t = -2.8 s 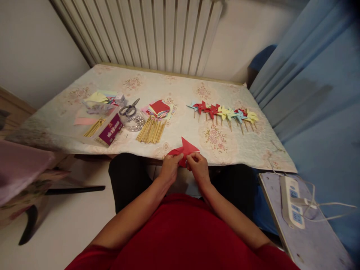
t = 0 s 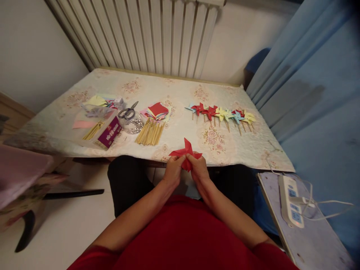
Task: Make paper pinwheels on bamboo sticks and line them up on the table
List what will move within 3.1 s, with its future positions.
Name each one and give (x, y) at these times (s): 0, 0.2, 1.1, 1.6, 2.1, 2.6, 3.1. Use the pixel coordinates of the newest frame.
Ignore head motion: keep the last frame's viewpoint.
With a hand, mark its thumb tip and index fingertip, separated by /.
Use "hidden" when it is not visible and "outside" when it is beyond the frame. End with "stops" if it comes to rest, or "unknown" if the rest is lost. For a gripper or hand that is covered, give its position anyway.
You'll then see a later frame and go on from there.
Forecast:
right hand: (187, 154)/(189, 156) (187, 154)/(189, 156) (193, 166)/(191, 160) (187, 160)/(185, 161) (185, 158)/(187, 161) stops

